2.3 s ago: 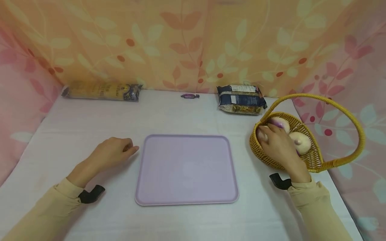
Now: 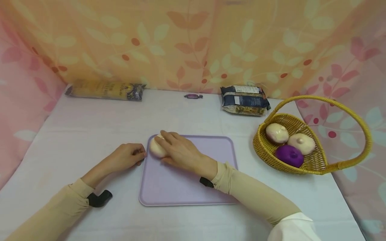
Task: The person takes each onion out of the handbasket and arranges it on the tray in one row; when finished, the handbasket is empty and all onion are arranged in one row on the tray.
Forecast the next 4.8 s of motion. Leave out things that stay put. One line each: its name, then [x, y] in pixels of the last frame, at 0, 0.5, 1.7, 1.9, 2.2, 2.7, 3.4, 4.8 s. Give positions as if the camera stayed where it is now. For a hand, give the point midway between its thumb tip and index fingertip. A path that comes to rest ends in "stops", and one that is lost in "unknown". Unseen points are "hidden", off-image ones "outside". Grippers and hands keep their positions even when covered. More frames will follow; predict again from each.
purple onion: [289, 156] [289, 156] [286, 152] [286, 150] [288, 139] [221, 131] [184, 143] [186, 144]
right hand: [157, 150] [166, 146] [286, 152] [285, 151] [289, 138] [220, 129] [182, 142] [274, 128]

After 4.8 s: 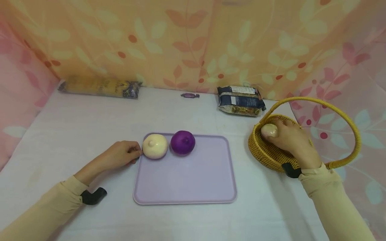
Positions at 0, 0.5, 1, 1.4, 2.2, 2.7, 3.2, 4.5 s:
white onion with purple patch: [270, 132] [270, 134] [270, 138] [274, 126] [211, 139] stops
right hand: [269, 128] [269, 133] [267, 136] [270, 126] [208, 139] [205, 142] [219, 136] [286, 139]

